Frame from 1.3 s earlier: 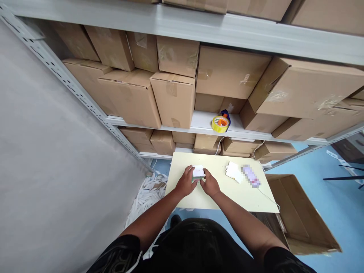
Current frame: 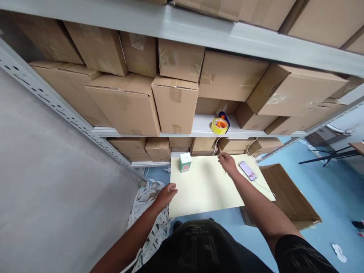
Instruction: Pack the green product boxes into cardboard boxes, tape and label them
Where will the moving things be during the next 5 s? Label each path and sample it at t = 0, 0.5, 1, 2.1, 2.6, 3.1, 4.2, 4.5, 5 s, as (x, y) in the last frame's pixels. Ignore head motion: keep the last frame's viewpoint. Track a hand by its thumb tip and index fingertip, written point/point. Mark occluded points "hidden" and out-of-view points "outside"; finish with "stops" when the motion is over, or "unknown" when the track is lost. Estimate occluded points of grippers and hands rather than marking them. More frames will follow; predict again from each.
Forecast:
tape dispenser with yellow tape: (220, 124) (220, 124) (220, 175) (221, 179) stops
left hand: (177, 189)/(177, 186) (180, 198)/(179, 196) (189, 198)/(188, 196) (193, 214)/(191, 211) outside outside unknown
right hand: (219, 155)/(218, 154) (222, 127)/(227, 127) (225, 177)/(225, 175) (233, 191)/(231, 189) unknown

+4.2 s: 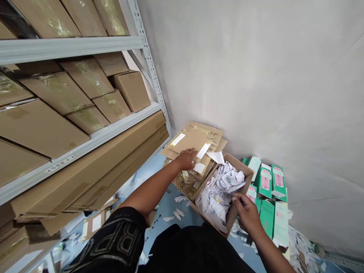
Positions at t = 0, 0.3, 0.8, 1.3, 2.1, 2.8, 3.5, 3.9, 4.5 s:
small cardboard shipping box: (191, 143) (192, 143) (194, 132) (251, 242) outside outside outside outside outside
left hand: (193, 164)/(197, 151) (184, 153)/(192, 147) (166, 138)/(171, 133) (212, 219)/(224, 202) outside unknown
right hand: (233, 197)/(231, 195) (224, 200)/(224, 199) (209, 210)/(212, 209) outside unknown

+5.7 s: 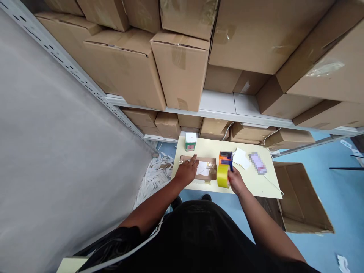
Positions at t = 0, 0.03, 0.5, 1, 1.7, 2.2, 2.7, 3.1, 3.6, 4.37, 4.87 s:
tape dispenser with yellow tape: (224, 170) (222, 169) (211, 173) (204, 172) (200, 167) (197, 167) (197, 167) (196, 167) (211, 167) (231, 183) (232, 180)
small cardboard shipping box: (199, 169) (199, 170) (197, 175) (192, 176) (194, 179) (195, 179) (196, 179) (197, 178) (204, 176) stops
left hand: (195, 168)/(198, 162) (194, 168)/(198, 162) (197, 171)/(202, 164) (194, 161)/(195, 165) (191, 162)/(194, 165) (181, 166)/(184, 167) (193, 183)/(194, 160) (196, 179)/(196, 159) (196, 178)/(195, 159) (197, 176)/(196, 159) (191, 167)/(192, 162)
right hand: (225, 173)/(222, 167) (224, 172)/(221, 165) (215, 172)/(211, 165) (209, 173)/(204, 160) (208, 173)/(202, 161) (204, 172)/(197, 161) (205, 171)/(198, 160) (205, 171)/(198, 160) (219, 172)/(213, 160) (236, 184)/(232, 174) (233, 174)/(234, 171)

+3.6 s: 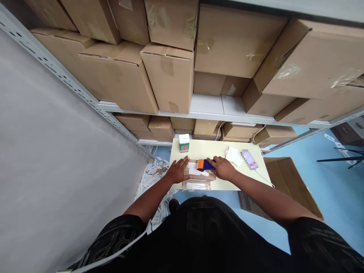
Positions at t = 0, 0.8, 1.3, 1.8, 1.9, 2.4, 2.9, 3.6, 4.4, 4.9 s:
tape dispenser with yellow tape: (205, 165) (226, 181) (226, 177) (229, 177) stops
left hand: (191, 177)/(190, 159) (192, 175)/(190, 159) (186, 166)/(187, 163) (183, 180)/(181, 168) (185, 177)/(184, 172) (187, 172)/(185, 166) (184, 175)/(180, 167) (181, 173)/(181, 172) (186, 166)/(181, 172) (193, 186)/(190, 181)
right hand: (212, 169)/(207, 158) (230, 180)/(226, 171) (226, 171)/(227, 169) (218, 172)/(216, 170) (214, 173)/(213, 174) (212, 170)/(213, 171) unknown

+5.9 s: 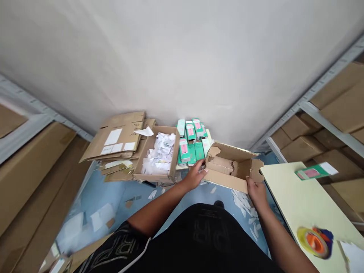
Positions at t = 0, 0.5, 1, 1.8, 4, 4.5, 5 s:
small cardboard shipping box: (230, 168) (201, 162) (194, 161) (191, 171) (273, 181) (313, 189) (316, 179)
wad of crumpled white paper: hidden hidden hidden (163, 164) (262, 176) (304, 184) (307, 175)
left hand: (207, 169)/(208, 160) (167, 168)/(165, 158) (164, 167)/(165, 164) (159, 166)/(162, 163) (238, 181)/(240, 179) (268, 175)/(269, 175) (331, 162)/(326, 156)
right hand: (246, 177)/(244, 185) (217, 161)/(220, 172) (210, 160)/(212, 168) (206, 177)/(208, 187) (286, 197)/(281, 200) (318, 206)/(313, 209) (316, 198)/(317, 204)

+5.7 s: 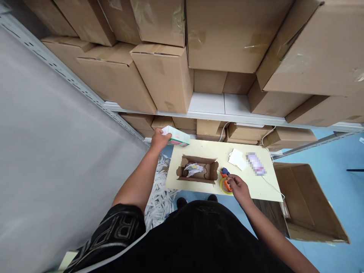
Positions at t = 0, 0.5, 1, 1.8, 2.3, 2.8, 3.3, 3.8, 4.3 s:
green and white product box: (176, 136) (200, 169) (197, 171) (200, 173) (197, 213) outside outside outside outside
small cardboard shipping box: (197, 170) (197, 170) (198, 168) (199, 173) (196, 211) outside outside outside outside
left hand: (169, 135)/(163, 133) (183, 169)/(181, 168) (182, 167)/(182, 164) (184, 181)/(184, 178) (191, 237)/(188, 230) outside outside outside outside
right hand: (228, 178)/(227, 177) (214, 169)/(213, 173) (216, 169)/(218, 167) unknown

